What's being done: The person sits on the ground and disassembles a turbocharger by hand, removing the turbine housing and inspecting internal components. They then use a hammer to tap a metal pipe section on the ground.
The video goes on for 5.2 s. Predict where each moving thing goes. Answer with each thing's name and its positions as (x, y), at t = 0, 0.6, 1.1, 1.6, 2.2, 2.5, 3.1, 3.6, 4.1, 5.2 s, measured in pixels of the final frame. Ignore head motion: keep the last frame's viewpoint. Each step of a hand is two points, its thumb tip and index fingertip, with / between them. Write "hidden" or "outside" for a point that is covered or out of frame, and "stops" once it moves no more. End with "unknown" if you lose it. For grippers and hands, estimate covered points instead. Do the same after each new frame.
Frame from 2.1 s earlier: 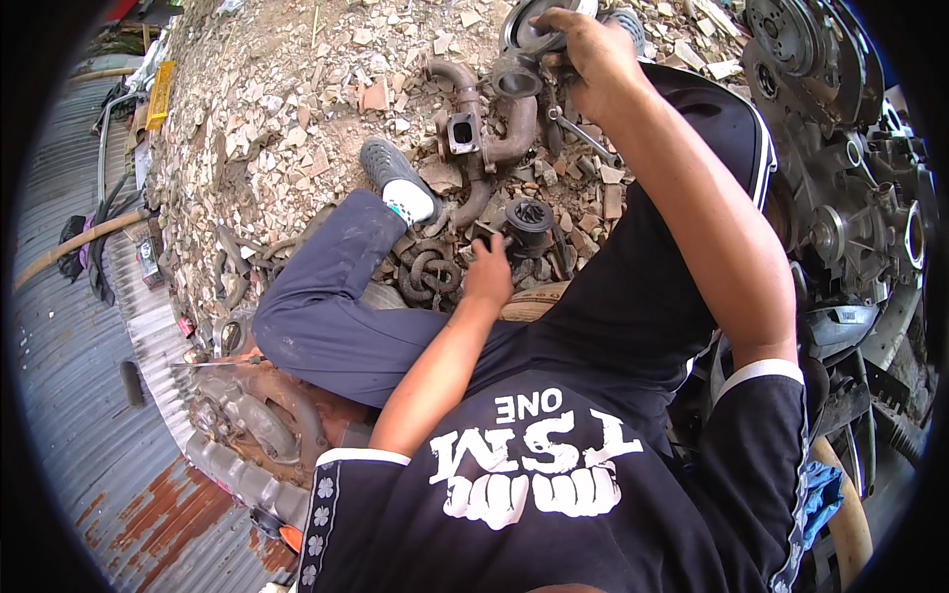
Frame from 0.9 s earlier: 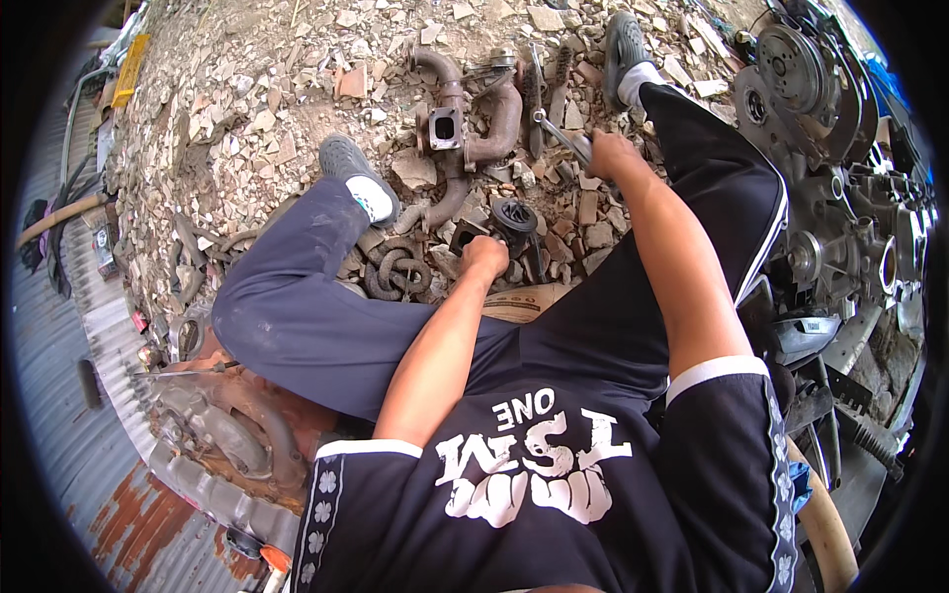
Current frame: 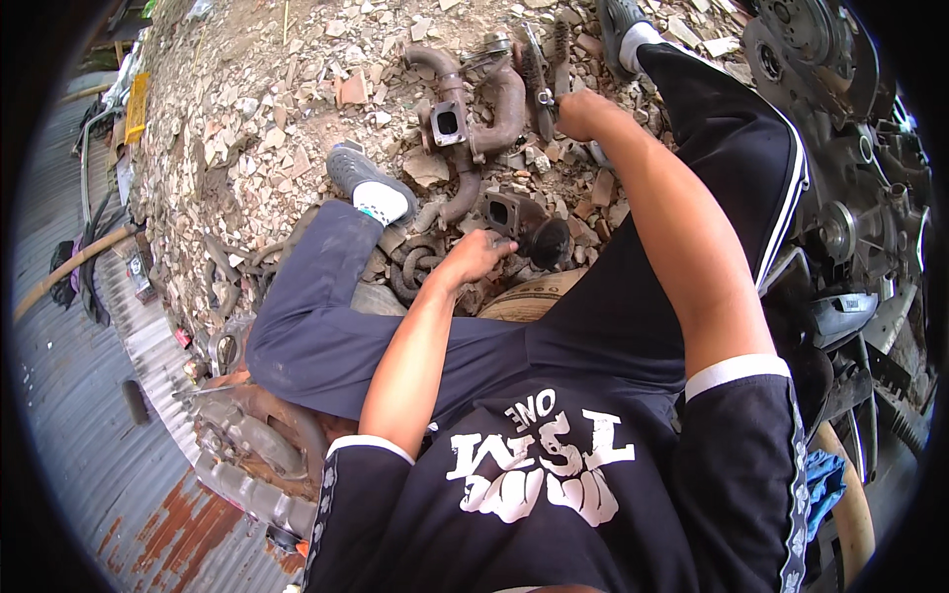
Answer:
rusty turbocharger body with impeller: (525, 228) (509, 220) (513, 210) (506, 211) (506, 211) (506, 211) (517, 210) (523, 192) (480, 169) (478, 190)
wooden-handled wire brush: (537, 82) (537, 82) (537, 82) (537, 82) (536, 78) (536, 74) (562, 41) (580, 139) (592, 139) (542, 133)
left hand: (517, 247)/(502, 249) (491, 227)/(475, 226) (494, 217)/(480, 216) (421, 136)/(394, 104) (448, 163)/(420, 128) (452, 172)/(428, 134) (496, 238)/(473, 223) (504, 204)/(502, 196) (464, 169)/(468, 184) (470, 193)/(469, 195)
right hand: (570, 120)/(569, 118) (584, 146)/(588, 146) (584, 159)/(583, 156) (564, 98)/(581, 89) (534, 95)/(553, 80) (540, 97)/(557, 88) (563, 38)/(566, 31) (581, 141)/(580, 135) (590, 142)/(591, 129) (541, 156)/(555, 126)

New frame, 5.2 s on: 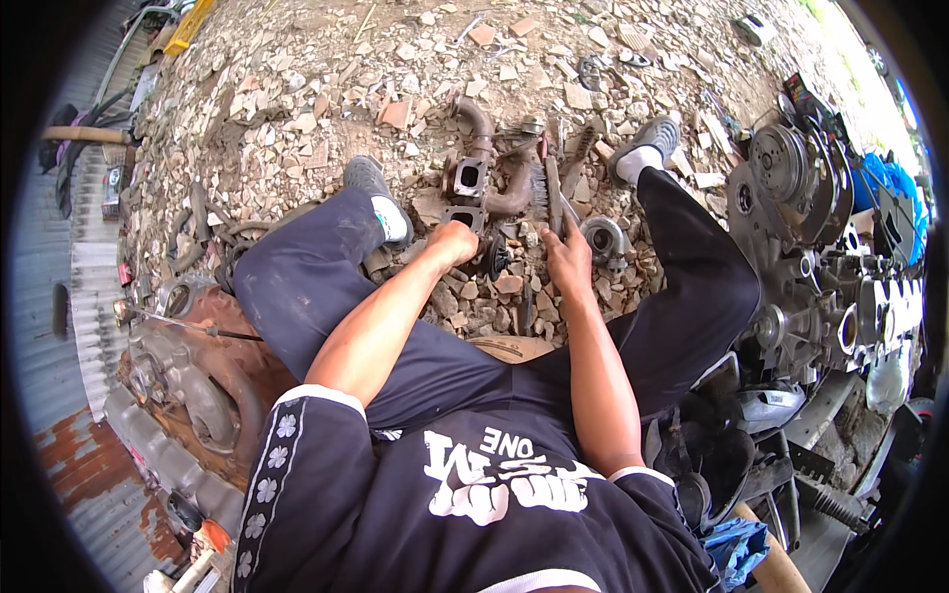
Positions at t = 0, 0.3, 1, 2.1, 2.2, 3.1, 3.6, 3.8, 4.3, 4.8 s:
rusty turbocharger body with impeller: (477, 242) (478, 241) (471, 222) (470, 203) (475, 203) (475, 199) (472, 198) (480, 200) (473, 201) (471, 200)
wooden-handled wire brush: (553, 211) (552, 225) (527, 259) (522, 232) (514, 208) (554, 218) (520, 230) (519, 206) (516, 220) (518, 231)
left hand: (469, 242)/(465, 244) (470, 233)/(475, 242) (487, 186)/(487, 190) (461, 175)/(469, 186) (467, 172)/(475, 184) (460, 173)/(468, 187) (459, 173)/(468, 186) (468, 173)/(473, 186) (463, 176)/(466, 186) (460, 174)/(467, 187)
right hand: (544, 229)/(561, 209) (539, 243)/(560, 218) (518, 274)/(538, 248) (524, 267)/(529, 231) (519, 240)/(524, 206) (553, 259)/(563, 219) (530, 260)/(525, 223) (518, 235)/(522, 201) (516, 251)/(524, 217) (520, 260)/(527, 225)

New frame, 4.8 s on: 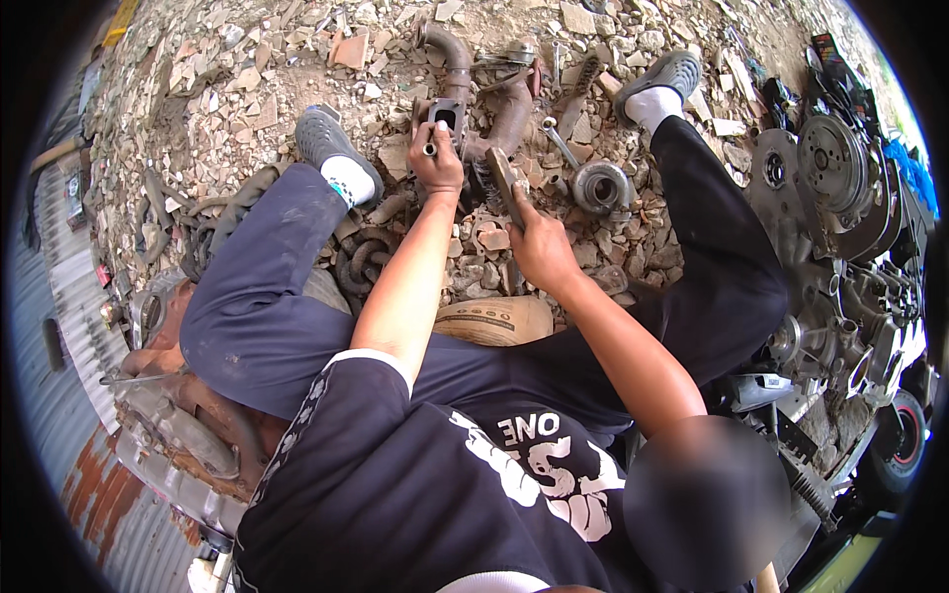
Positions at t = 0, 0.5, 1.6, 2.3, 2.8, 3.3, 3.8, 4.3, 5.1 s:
wooden-handled wire brush: (510, 193) (507, 172) (510, 180) (522, 157) (507, 171) (513, 192) stops
right hand: (512, 225)/(522, 182) (509, 209)/(516, 168) (519, 221)/(517, 178) (528, 194)/(524, 152) (521, 216)/(513, 169) (522, 237)/(519, 189) (518, 238)/(518, 191) (516, 243)/(522, 198) (519, 243)/(523, 189)

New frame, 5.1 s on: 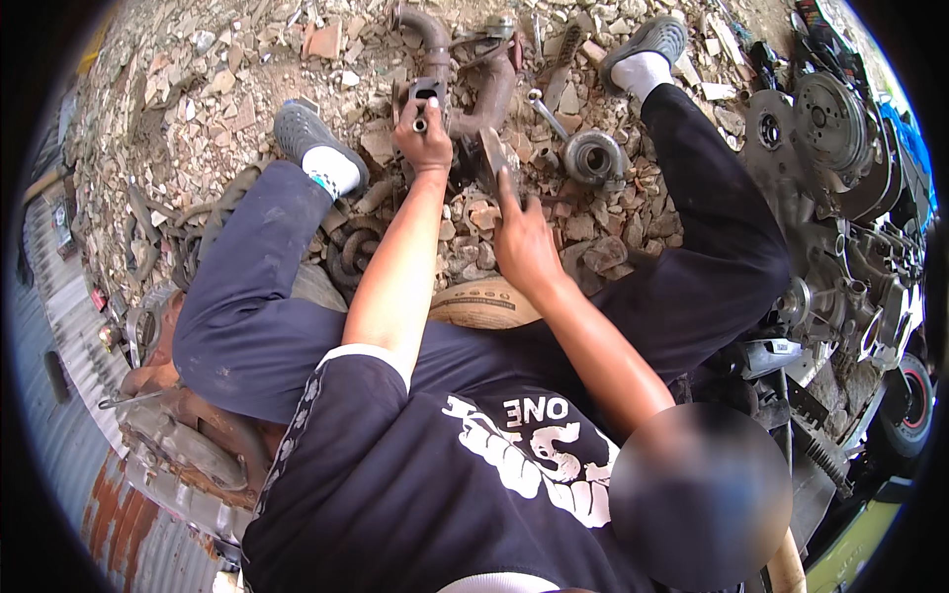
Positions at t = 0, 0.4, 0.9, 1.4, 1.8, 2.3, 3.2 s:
wooden-handled wire brush: (501, 173) (514, 178) (498, 145) (501, 143) (503, 135) stops
right hand: (513, 219)/(511, 162) (516, 233)/(520, 176) (510, 181)/(503, 137) (502, 183)/(512, 132) (495, 164)/(505, 121) (492, 156)/(500, 113) (503, 169)/(501, 125)

